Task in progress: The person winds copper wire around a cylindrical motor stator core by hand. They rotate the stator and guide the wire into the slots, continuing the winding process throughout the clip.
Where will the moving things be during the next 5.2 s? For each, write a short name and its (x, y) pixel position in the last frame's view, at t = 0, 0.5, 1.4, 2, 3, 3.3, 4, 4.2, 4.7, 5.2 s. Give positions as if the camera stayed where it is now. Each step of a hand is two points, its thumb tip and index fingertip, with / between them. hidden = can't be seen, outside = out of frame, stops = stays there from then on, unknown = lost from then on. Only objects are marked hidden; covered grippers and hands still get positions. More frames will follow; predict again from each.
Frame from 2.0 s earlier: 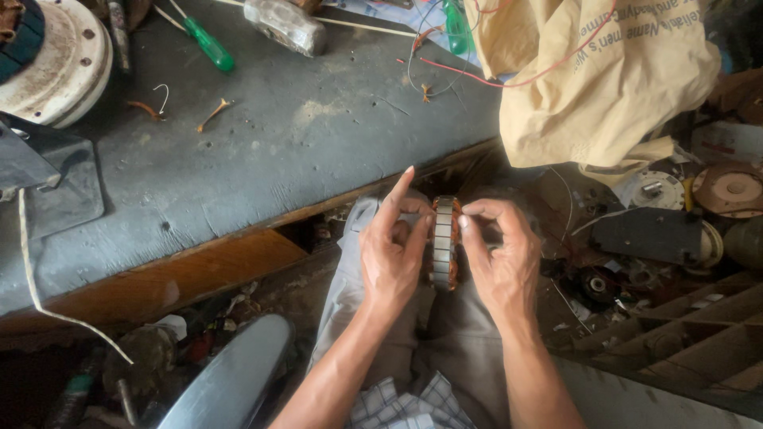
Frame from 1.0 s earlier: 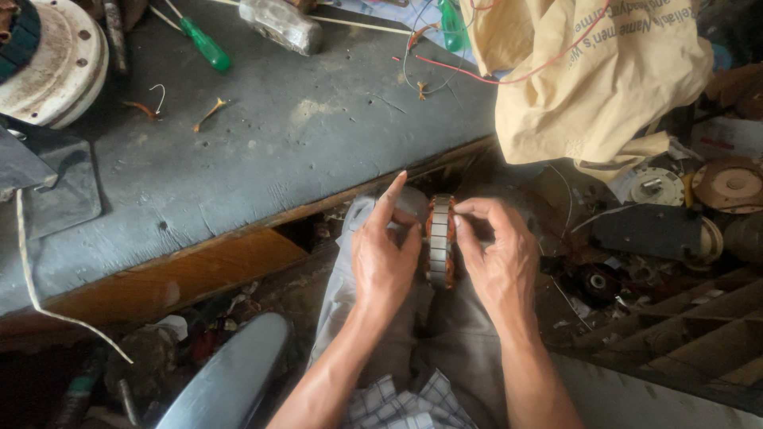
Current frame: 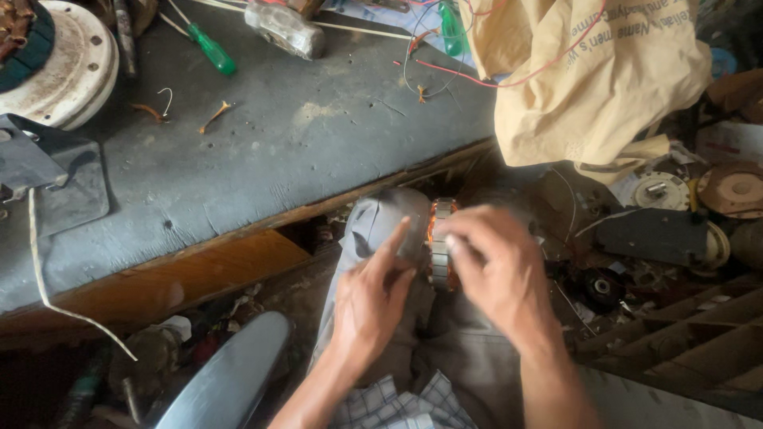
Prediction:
left hand: (407, 276)/(401, 217) (420, 328)/(401, 256) (402, 307)/(368, 239) (421, 273)/(380, 208) (454, 258)/(440, 194) (453, 247)/(440, 187) (442, 229)/(420, 169) (423, 210)/(405, 163) (412, 203)/(400, 163) (410, 204)/(400, 163)
right hand: (451, 237)/(443, 227) (422, 293)/(410, 270) (424, 289)/(420, 286) (469, 227)/(470, 221) (452, 218)/(465, 205) (454, 217)/(466, 202) (459, 222)/(470, 210) (461, 223)/(470, 213) (461, 225)/(464, 214) (461, 230)/(461, 219)

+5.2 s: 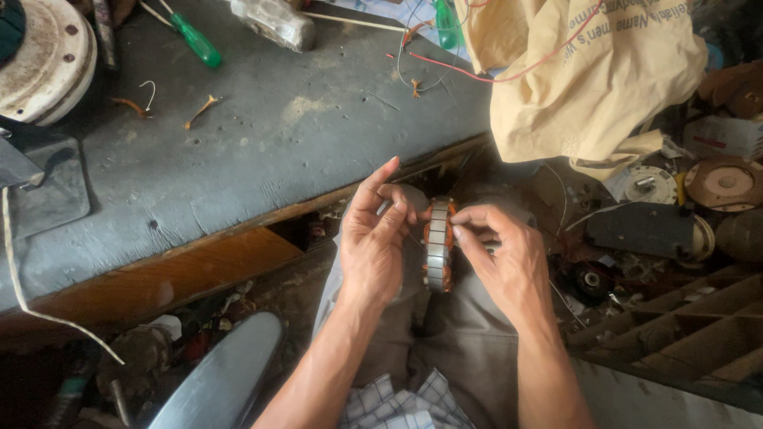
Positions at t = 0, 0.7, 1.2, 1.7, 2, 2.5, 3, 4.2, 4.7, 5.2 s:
motor stator with copper windings: (438, 243) (437, 245) (434, 219) (434, 219) (434, 219) (431, 247) stops
thin copper wire: (414, 240) (410, 253) (376, 244) (378, 252) (396, 252) hidden hidden hidden hidden hidden
left hand: (406, 203)/(395, 160) (400, 224)/(401, 186) (373, 257)/(364, 220) (376, 262)/(369, 215) (392, 253)/(394, 202) (417, 242)/(400, 188) (421, 237)/(401, 188) (412, 225)/(410, 177) (396, 223)/(403, 174) (377, 243)/(385, 191)
right hand: (458, 229)/(459, 218) (456, 236)/(457, 223) (393, 260)/(384, 242) (381, 269)/(383, 262) (405, 259)/(412, 250) (448, 240)/(451, 230) (455, 248)/(452, 240) (463, 243)/(463, 212) (462, 239)/(468, 225) (459, 231)/(464, 219)

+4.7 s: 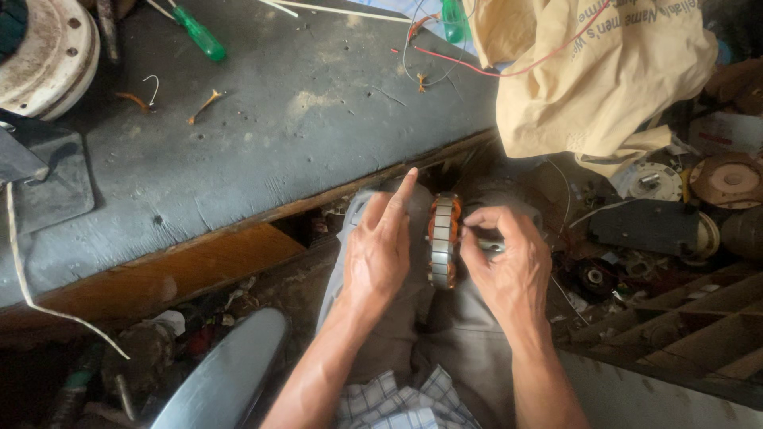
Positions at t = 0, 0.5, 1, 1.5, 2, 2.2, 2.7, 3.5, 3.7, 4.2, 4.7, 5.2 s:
motor stator with copper windings: (442, 240) (443, 241) (444, 241) (444, 241) (444, 241) (444, 241) (444, 241) (444, 241) (444, 241) (430, 246) (426, 244) (434, 242)
thin copper wire: hidden hidden (378, 236) (391, 287) (385, 271) (380, 269) hidden hidden hidden hidden hidden hidden
left hand: (401, 217)/(408, 167) (381, 236)/(390, 184) (367, 249)/(350, 189) (377, 270)/(363, 213) (376, 284)/(358, 229) (376, 279)/(359, 220) (417, 286)/(393, 211) (439, 277)/(400, 193) (430, 269)/(397, 192) (409, 243)/(389, 192) (404, 250)/(382, 196) (416, 238)/(416, 224)
right hand: (467, 232)/(473, 219) (464, 224)/(469, 213) (398, 260)/(397, 247) (399, 346)/(395, 329) (411, 283)/(402, 258) (400, 274)/(390, 257) (417, 274)/(408, 264) (432, 264)/(422, 256) (447, 258)/(442, 252) (450, 242)/(446, 237) (468, 237)/(465, 235) (471, 218)/(475, 218)

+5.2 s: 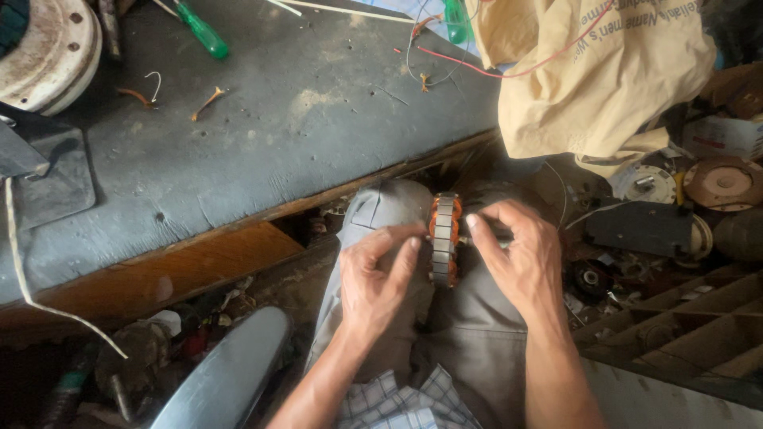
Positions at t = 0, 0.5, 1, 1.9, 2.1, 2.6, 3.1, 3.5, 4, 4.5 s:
thin copper wire: hidden hidden (413, 235) hidden hidden hidden (365, 258) (402, 244) hidden hidden
left hand: (420, 236)/(421, 222) (408, 220)/(412, 199) (371, 202)/(387, 206) (412, 215)/(417, 214) (402, 220)/(412, 219) (390, 231)/(400, 234) (367, 267)/(364, 249) (385, 243)/(388, 224) (421, 229)/(421, 202) (424, 220)/(431, 190)
right hand: (475, 217)/(478, 218) (465, 218)/(475, 222) (465, 225)/(474, 222) (464, 225)/(475, 221) (463, 221)/(473, 215) (467, 219)/(466, 207) (396, 277)/(375, 242) (426, 261)/(423, 243) (467, 233)/(473, 205) (472, 246)/(471, 235)

